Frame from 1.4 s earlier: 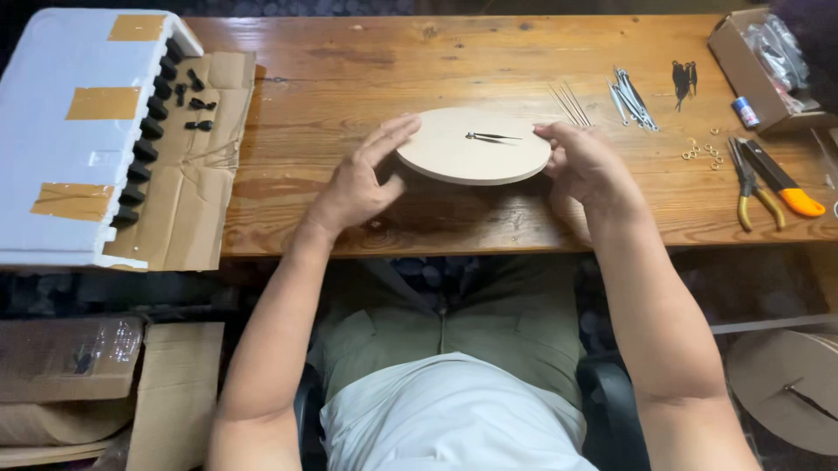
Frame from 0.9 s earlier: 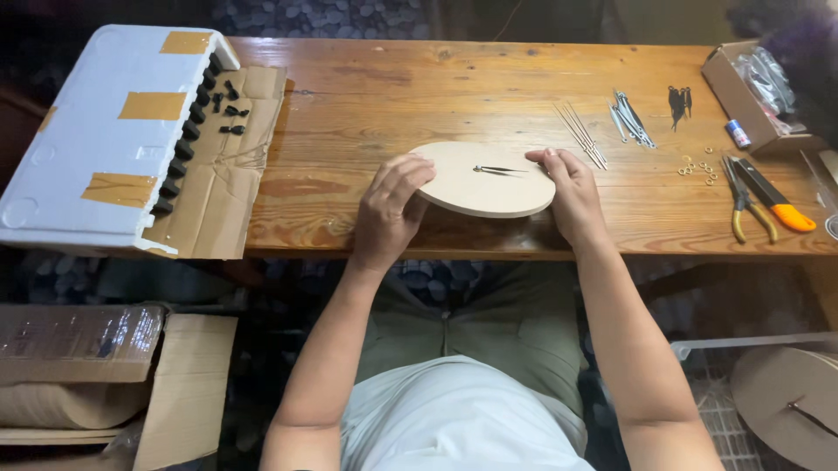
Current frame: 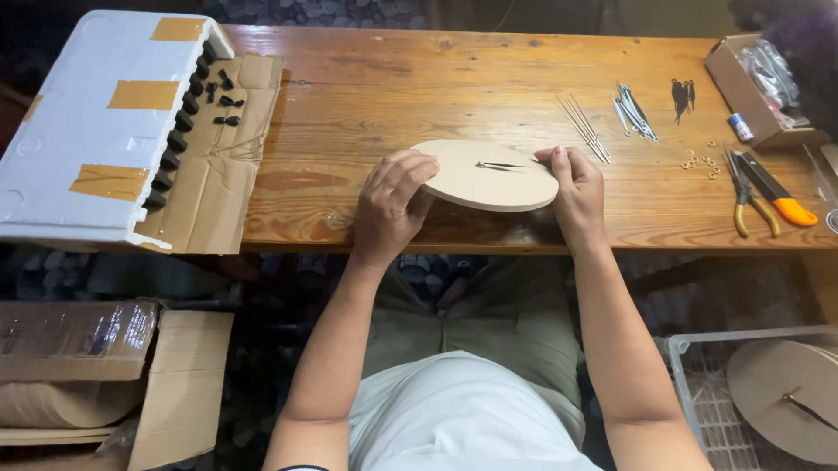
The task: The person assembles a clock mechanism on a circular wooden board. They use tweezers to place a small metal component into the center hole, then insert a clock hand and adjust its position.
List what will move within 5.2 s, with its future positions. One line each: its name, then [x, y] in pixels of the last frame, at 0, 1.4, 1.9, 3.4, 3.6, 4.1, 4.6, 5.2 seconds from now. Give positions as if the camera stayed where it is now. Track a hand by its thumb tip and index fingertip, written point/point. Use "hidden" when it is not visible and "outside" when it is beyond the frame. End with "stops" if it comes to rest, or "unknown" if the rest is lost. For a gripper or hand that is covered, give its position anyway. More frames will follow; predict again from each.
left hand: [442, 181]/[443, 173] [442, 185]/[443, 175] [441, 185]/[443, 176] [501, 163]/[501, 160] [501, 163]/[502, 161] [502, 164]/[503, 161] [500, 164]/[501, 162] [455, 147]/[468, 145]
right hand: [560, 147]/[538, 152] [509, 194]/[539, 132] [514, 193]/[535, 135] [503, 194]/[528, 143] [509, 190]/[528, 143] [509, 192]/[527, 144] [508, 189]/[532, 143] [523, 181]/[549, 136]

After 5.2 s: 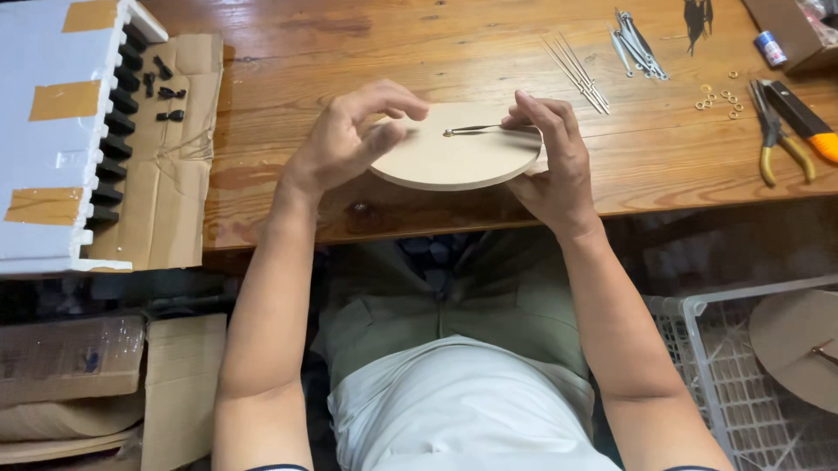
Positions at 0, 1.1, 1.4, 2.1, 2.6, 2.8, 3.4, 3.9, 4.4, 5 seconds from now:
round wooden clock board: [453, 144] [447, 147] [452, 145] [453, 141] [452, 139] [452, 139] [454, 127] [443, 143] stops
black clock hand: [475, 128] [467, 134] [468, 128] [485, 118] [484, 118] [484, 117] [478, 108] [465, 127] stops
left hand: [401, 129]/[426, 118] [419, 195]/[415, 142] [431, 128]/[427, 119] [473, 120]/[468, 121] [472, 116]/[470, 119] [472, 116]/[470, 119] [374, 170]/[392, 99] [383, 153]/[378, 137] [378, 147]/[374, 135] [350, 178]/[377, 147]
right hand: [496, 153]/[519, 98] [496, 154]/[501, 102] [505, 145]/[508, 102] [488, 147]/[509, 88] [488, 146]/[508, 86] [489, 146]/[509, 86] [493, 133]/[546, 63] [497, 161]/[507, 97] [484, 152]/[484, 113] [492, 145]/[489, 115]

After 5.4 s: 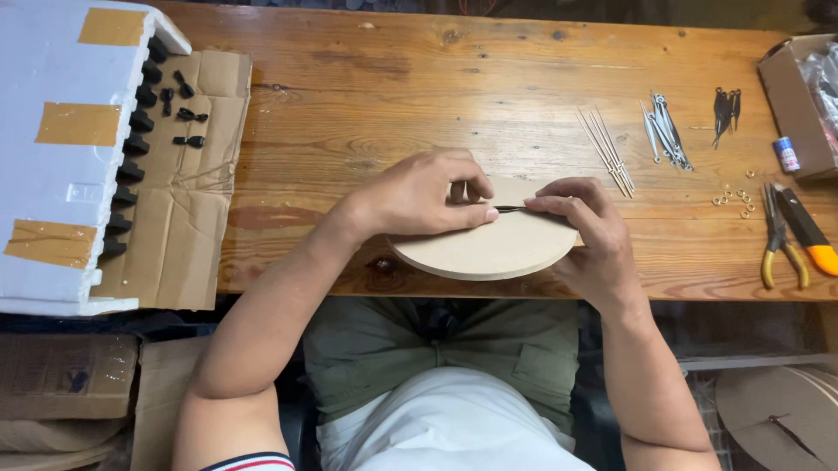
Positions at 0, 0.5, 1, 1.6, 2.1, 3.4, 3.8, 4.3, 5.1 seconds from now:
left hand: [489, 216]/[486, 200] [509, 210]/[506, 207] [506, 212]/[506, 208] [507, 210]/[505, 209] [506, 212]/[506, 208] [439, 257]/[439, 210] [445, 234]/[446, 218] [448, 237]/[446, 220] [489, 221]/[487, 208]
right hand: [530, 223]/[529, 204] [520, 235]/[530, 206] [524, 229]/[527, 207] [522, 233]/[526, 210] [522, 235]/[531, 204] [526, 223]/[545, 189] [530, 227]/[530, 197] [525, 229]/[524, 206] [525, 231]/[519, 210]

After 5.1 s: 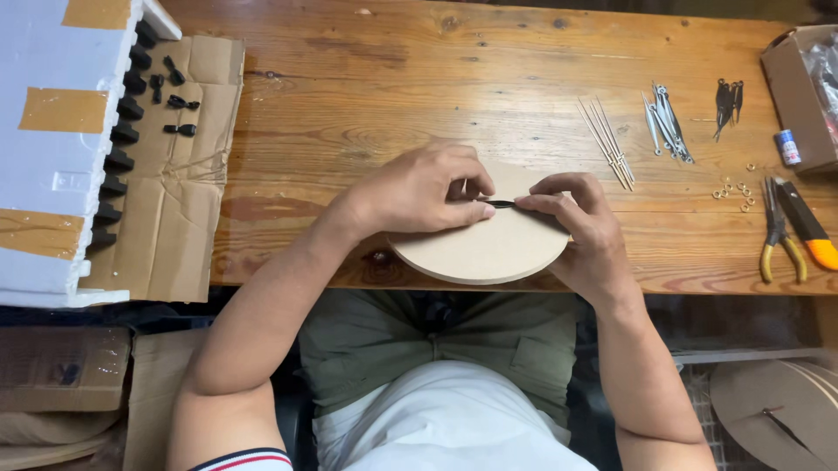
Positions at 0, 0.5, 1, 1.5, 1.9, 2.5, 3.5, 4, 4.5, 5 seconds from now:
round wooden clock board: [479, 222] [479, 223] [478, 222] [477, 223] [480, 218] [489, 199] [486, 206] stops
black clock hand: [501, 203] [501, 205] [500, 204] [500, 204] [502, 197] [511, 182] [505, 189] stops
left hand: [488, 212]/[487, 199] [486, 209]/[479, 205] [485, 207]/[480, 204] [483, 208]/[478, 205] [483, 201]/[479, 198] [436, 253]/[437, 181] [430, 219]/[435, 202] stops
right hand: [524, 223]/[519, 202] [522, 229]/[517, 204] [525, 230]/[512, 204] [521, 230]/[511, 204] [525, 219]/[525, 191] [533, 196]/[554, 162] [524, 218]/[537, 179] [532, 223]/[507, 185] stops

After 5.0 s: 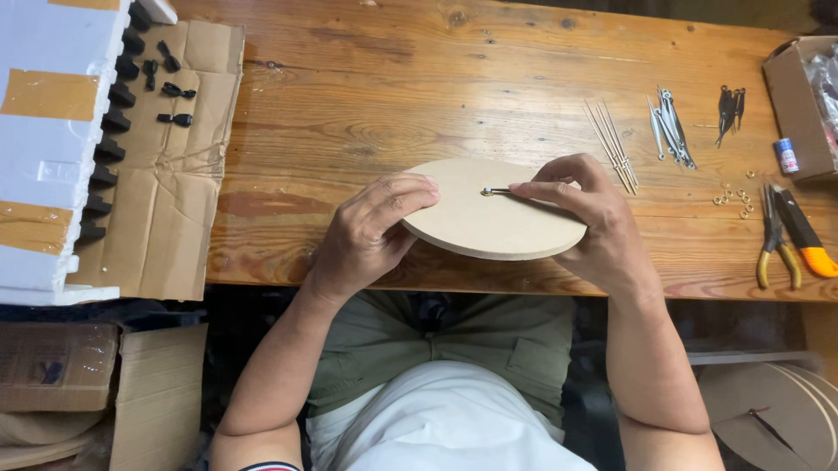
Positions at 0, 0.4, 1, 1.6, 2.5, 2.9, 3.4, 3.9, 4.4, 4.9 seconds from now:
round wooden clock board: [492, 208] [492, 209] [493, 209] [494, 209] [479, 207] [470, 204] stops
black clock hand: [509, 191] [509, 192] [511, 192] [514, 192] [497, 197] stops
left hand: [439, 220]/[440, 203] [437, 222]/[441, 202] [438, 222]/[442, 203] [438, 225]/[442, 202] [425, 232]/[439, 217] [407, 246]/[433, 214] [451, 214]/[452, 199] [473, 202]/[466, 200] [474, 201]/[468, 201] [453, 176]/[436, 186]
right hand: [535, 227]/[515, 189] [538, 226]/[516, 189] [538, 228]/[524, 183] [536, 225]/[531, 180] [539, 237]/[549, 201] [534, 247]/[532, 210] [545, 231]/[528, 204] [507, 223]/[498, 198] [506, 224]/[498, 199] [671, 150]/[670, 138]

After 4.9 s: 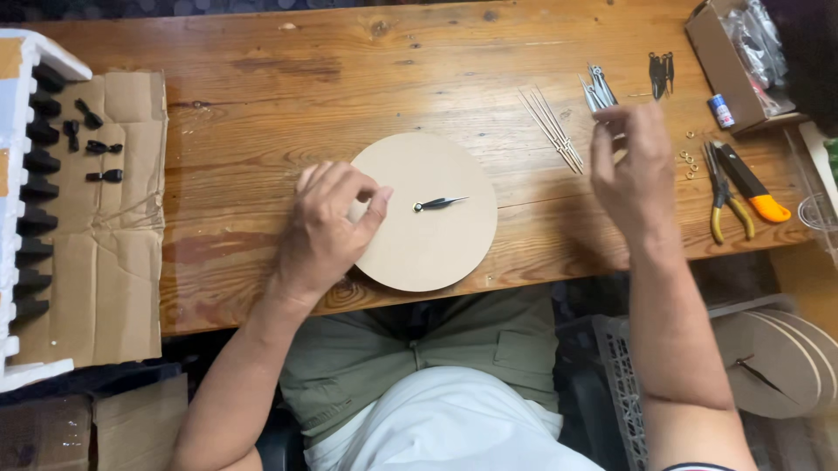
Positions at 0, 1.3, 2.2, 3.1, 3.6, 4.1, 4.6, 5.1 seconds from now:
black clock hand: hidden hidden hidden hidden hidden hidden [599, 75] [447, 147]
left hand: [390, 189]/[376, 201] [340, 130]/[310, 155] [348, 139]/[317, 160] [357, 147]/[325, 167] [356, 149]/[327, 167] [358, 148]/[327, 167] [357, 142]/[328, 164] [476, 180]/[469, 174]
right hand: [604, 126]/[600, 115] [604, 115]/[619, 120] [615, 111]/[629, 116] [599, 113]/[614, 116] [599, 113]/[613, 119] [620, 108]/[625, 109] [619, 96]/[626, 104] [476, 170]/[490, 154]

